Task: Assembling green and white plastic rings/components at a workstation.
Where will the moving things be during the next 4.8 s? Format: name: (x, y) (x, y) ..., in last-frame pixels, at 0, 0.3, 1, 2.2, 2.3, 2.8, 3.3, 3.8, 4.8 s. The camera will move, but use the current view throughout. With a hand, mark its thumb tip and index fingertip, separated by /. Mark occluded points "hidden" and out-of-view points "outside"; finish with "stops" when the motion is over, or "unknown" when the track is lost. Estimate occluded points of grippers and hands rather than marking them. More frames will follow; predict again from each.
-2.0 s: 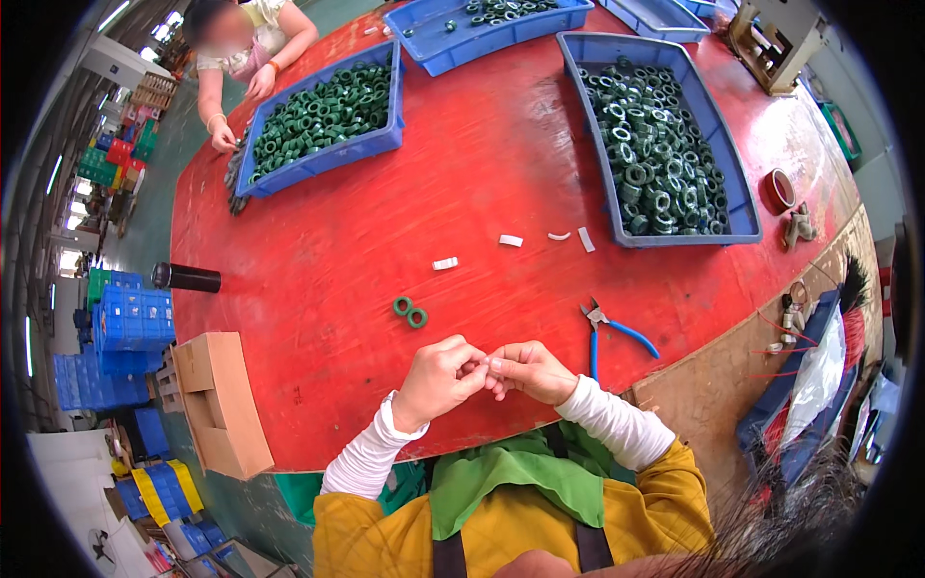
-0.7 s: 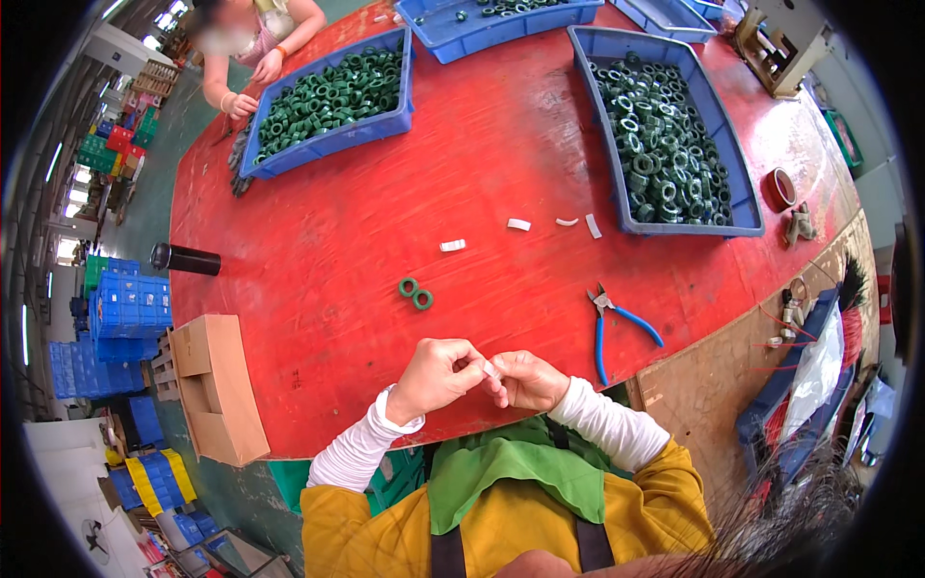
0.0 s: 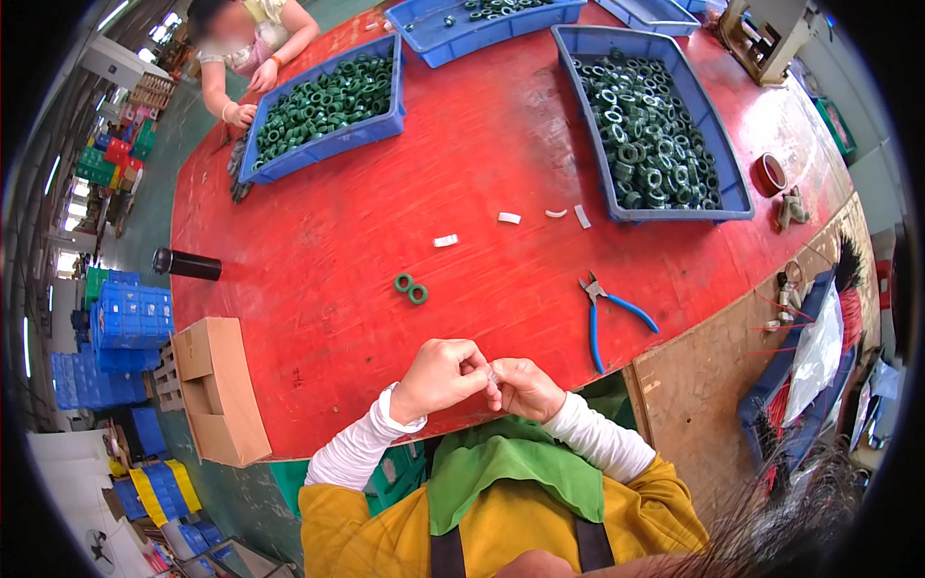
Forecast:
small white plastic strip: (491, 374) (492, 348) (507, 362) (514, 360) (516, 361) (516, 361) (513, 362) (514, 359) (520, 353)
left hand: (484, 365)/(485, 369) (472, 345)/(476, 343) (499, 359)/(514, 354) (506, 357)/(521, 355) (508, 359)/(522, 355) (508, 358)/(522, 352) (506, 360)/(520, 353) (499, 359)/(513, 347) (499, 361)/(502, 365)
right hand: (502, 363)/(490, 377) (514, 348)/(498, 351) (508, 365)/(506, 353) (516, 362)/(513, 352) (516, 362)/(515, 353) (517, 361)/(516, 351) (515, 364)/(515, 352) (515, 363)/(516, 351) (519, 359)/(523, 348)

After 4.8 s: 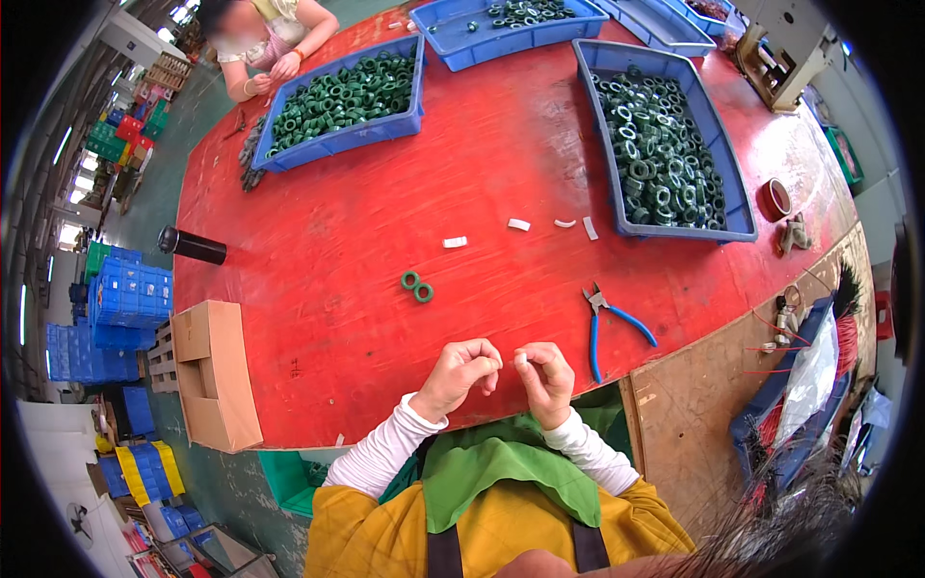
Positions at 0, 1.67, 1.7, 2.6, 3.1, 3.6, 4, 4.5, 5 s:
small white plastic strip: (520, 357) (507, 362) (506, 361) (496, 357) stops
right hand: (519, 363)/(524, 353) (515, 372)/(514, 361) (513, 372)/(513, 360) (507, 365)/(504, 350) stops

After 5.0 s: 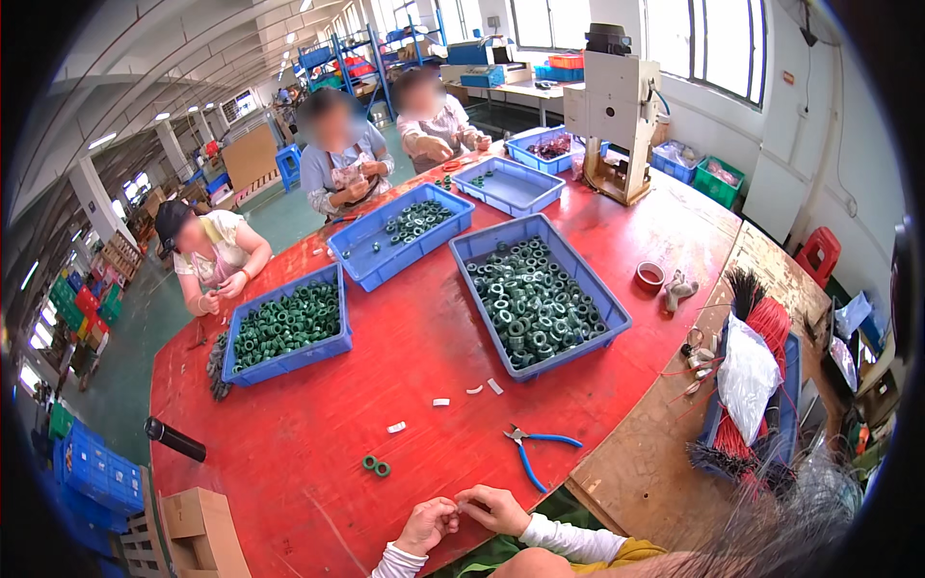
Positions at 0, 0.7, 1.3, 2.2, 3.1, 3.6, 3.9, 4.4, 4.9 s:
small white plastic strip: (460, 503) (461, 502) (460, 502) (459, 503) (456, 509) (458, 507) (452, 503) (445, 505) (444, 516)
left hand: (452, 507)/(455, 508) (454, 506)/(457, 506) (452, 505)/(457, 507) (452, 504)/(458, 506) (452, 506)/(452, 512) (453, 512)/(451, 516) (433, 505)/(436, 508) (433, 504)/(438, 507) (434, 513)/(437, 517)

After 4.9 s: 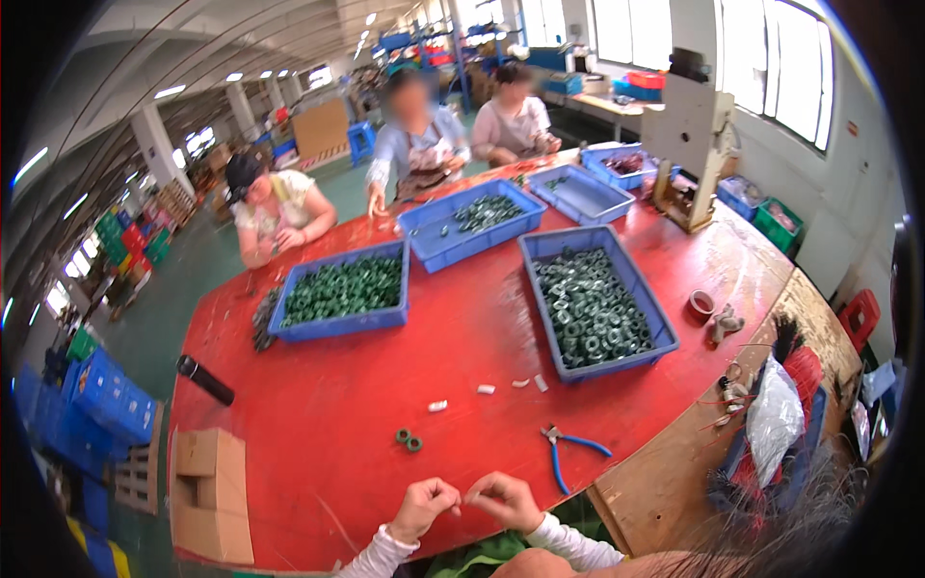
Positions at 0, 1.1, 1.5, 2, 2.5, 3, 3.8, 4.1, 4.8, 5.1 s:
green plastic ring: (413, 444) (413, 444) (413, 444) (413, 444) (413, 444) (428, 461) (457, 488) (457, 490) (462, 503) (455, 502)
left hand: (455, 496)/(457, 500) (405, 465)/(400, 467) (405, 458)/(401, 464) (413, 464)/(411, 471) (414, 455)/(412, 456) (430, 466)/(429, 464) (454, 487)/(465, 480) (466, 493)/(469, 486) (460, 497)/(465, 495) (448, 495)/(457, 493)
right hand: (477, 499)/(477, 493) (440, 467)/(434, 443) (417, 472)/(424, 451) (426, 467)/(430, 460) (454, 455)/(457, 461) (465, 469)/(474, 473) (475, 489)/(476, 483) (479, 496)/(479, 489) stops

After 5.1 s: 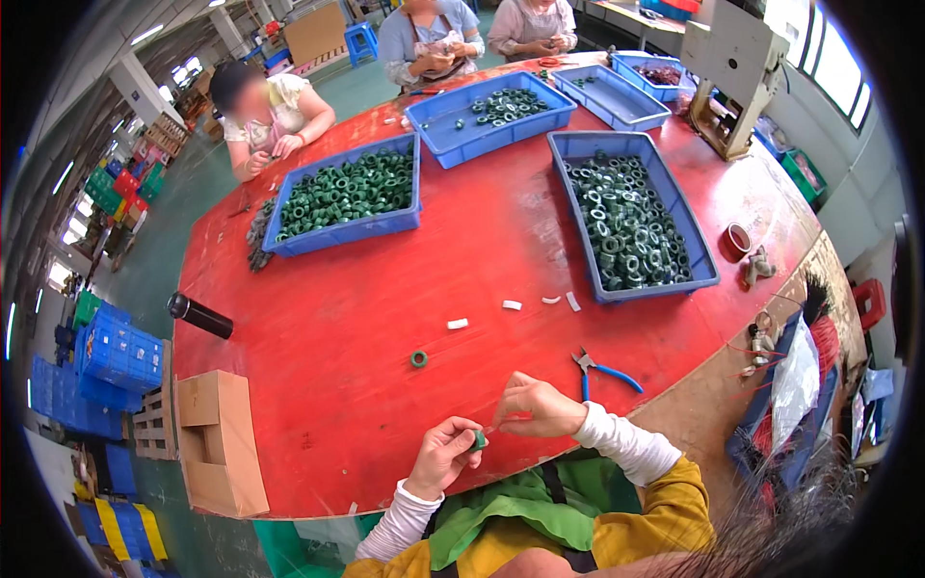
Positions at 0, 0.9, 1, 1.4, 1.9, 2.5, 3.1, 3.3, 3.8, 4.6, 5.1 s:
green plastic ring: (478, 441) (481, 433) (481, 435) (491, 434) (483, 431) (490, 429) (489, 418) (483, 410) (481, 406) (495, 419) (497, 419)
small white plastic strip: hidden (489, 421) (508, 404) (497, 404) (491, 413) (487, 415) (485, 432) (481, 425) (493, 432) (511, 402) (515, 432)
left hand: (470, 430)/(479, 427) (466, 427)/(477, 421) (470, 429)/(480, 424) (477, 431)/(486, 425) (469, 432)/(476, 422) (473, 432)/(480, 420) (473, 421)/(479, 410) (469, 415)/(473, 404) (470, 409)/(473, 404) (489, 419)/(493, 411) (489, 418)/(494, 411)
right hand: (510, 429)/(503, 421) (515, 419)/(506, 408) (518, 415)/(509, 403) (512, 411)/(504, 397) (503, 419)/(495, 405) (499, 411)/(495, 404) (514, 403)/(503, 402) (503, 433)/(504, 414) (497, 430)/(498, 422) (509, 405)/(518, 397) (511, 431)/(519, 422)

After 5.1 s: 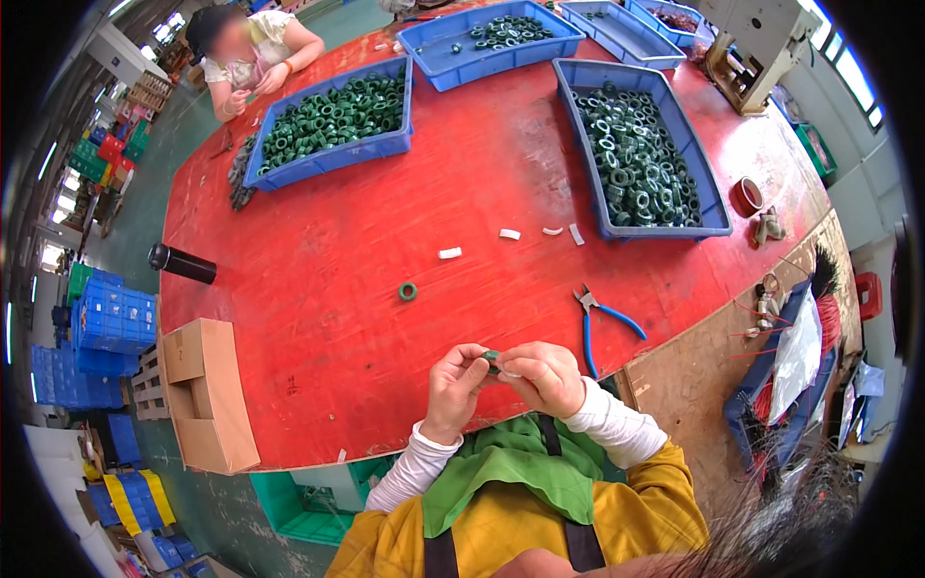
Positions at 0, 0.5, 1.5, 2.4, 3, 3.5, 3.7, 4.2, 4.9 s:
small white plastic strip: (510, 376) (519, 355) (492, 361) (490, 359) (486, 368) (511, 347) (509, 340) (489, 358) (491, 371)
right hand: (506, 374)/(515, 365) (514, 357)/(525, 347) (506, 360)/(494, 351) (505, 356)/(505, 344) (503, 372)/(505, 366) (516, 347)/(519, 342) (511, 341)/(517, 337) (503, 356)/(501, 345) (503, 367)/(497, 356)

